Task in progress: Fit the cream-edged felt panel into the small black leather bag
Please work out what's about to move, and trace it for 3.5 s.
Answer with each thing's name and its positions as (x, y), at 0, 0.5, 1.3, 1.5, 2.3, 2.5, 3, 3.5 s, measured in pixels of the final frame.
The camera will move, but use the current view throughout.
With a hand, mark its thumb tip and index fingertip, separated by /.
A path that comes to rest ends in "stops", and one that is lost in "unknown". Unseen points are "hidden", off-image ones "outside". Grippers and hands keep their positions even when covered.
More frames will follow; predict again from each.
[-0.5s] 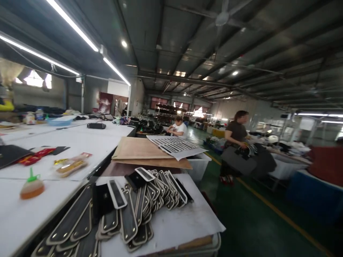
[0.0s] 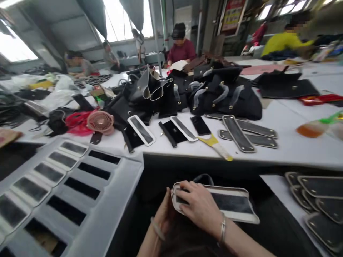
left hand: (169, 188)/(181, 189) (172, 189)/(183, 190) (180, 195)/(174, 212) (180, 196)/(173, 210) (179, 186)/(170, 195) (178, 186)/(171, 194) (173, 191)/(173, 197) (174, 191)/(174, 196)
right hand: (180, 203)/(173, 195) (181, 202)/(176, 196) (181, 204)/(178, 198) (181, 205)/(179, 199) (182, 204)/(178, 197) (182, 203)/(178, 196) (183, 203)/(176, 195) (186, 201)/(181, 196)

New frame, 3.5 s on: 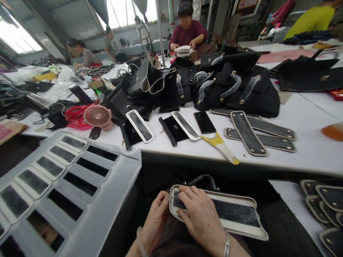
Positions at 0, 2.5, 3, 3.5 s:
cream-edged felt panel: (220, 211) (231, 210) (222, 215) (208, 211)
small black leather bag: (208, 188) (212, 183) (200, 186) (197, 187)
left hand: (169, 195)/(169, 201) (234, 201)/(241, 193) (221, 201)/(236, 196) (230, 203)/(243, 199)

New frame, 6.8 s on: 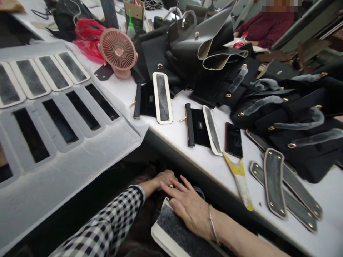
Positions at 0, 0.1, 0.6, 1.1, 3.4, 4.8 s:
cream-edged felt panel: (185, 237) (186, 239) outside (203, 255) (197, 240) outside
small black leather bag: (196, 196) (197, 196) (204, 223) outside (208, 225) outside
left hand: (179, 183)/(175, 184) (180, 185)/(175, 186) (194, 218)/(188, 216) (197, 221)/(191, 215) outside outside/(159, 246)
right hand: (169, 202)/(160, 185) (173, 203)/(163, 184) (222, 238)/(203, 213) (201, 225)/(192, 209) outside outside

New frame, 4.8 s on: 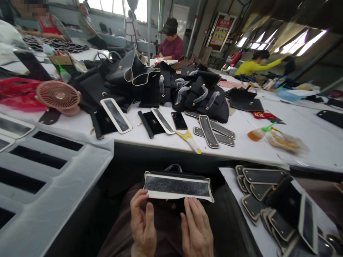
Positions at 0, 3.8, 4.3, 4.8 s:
cream-edged felt panel: (178, 187) (181, 184) (186, 184) (190, 184)
small black leather bag: (174, 203) (195, 204) (194, 200) (201, 202)
yellow scraper tool: (189, 140) (211, 201) (216, 186) (218, 196)
left hand: (144, 208)/(145, 199) (233, 166)/(230, 179) (242, 193)/(218, 204) (211, 198)/(219, 202)
right hand: (184, 217)/(187, 201) (210, 186)/(204, 190) (201, 192)/(201, 189) unknown

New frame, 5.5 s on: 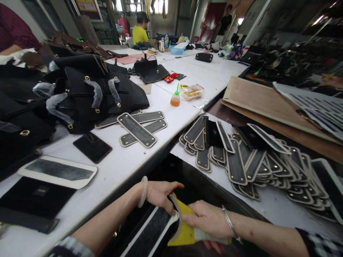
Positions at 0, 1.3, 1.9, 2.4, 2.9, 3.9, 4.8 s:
cream-edged felt panel: (150, 234) (154, 232) (135, 251) (144, 247) (144, 246) (148, 240) outside
small black leather bag: (133, 230) (138, 229) (123, 238) (166, 256) (167, 251) (167, 242) outside
yellow scraper tool: (190, 227) (181, 229) (164, 242) hidden hidden (172, 187) (174, 201)
left hand: (175, 224)/(185, 188) (170, 213)/(185, 181) (160, 189)/(167, 184) (160, 201)/(169, 194) (161, 200)/(169, 202) (159, 200)/(164, 188) (139, 220)/(144, 205)
right hand: (186, 218)/(190, 229) (173, 216)/(177, 235) (163, 226)/outside unknown

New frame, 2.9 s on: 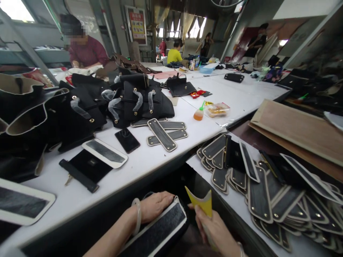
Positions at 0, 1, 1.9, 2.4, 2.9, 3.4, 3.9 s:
cream-edged felt panel: (155, 231) (160, 226) (150, 243) (149, 242) (136, 251) (133, 254) (138, 252)
small black leather bag: (174, 244) (175, 236) outside outside (137, 225) (138, 223) (143, 224)
yellow scraper tool: hidden (185, 191) (186, 204) (145, 215) (104, 247) (105, 245) (112, 244)
left hand: (177, 195)/(182, 203) (174, 195)/(179, 188) (157, 205)/(161, 196) outside/(108, 251) outside outside outside/(96, 256)

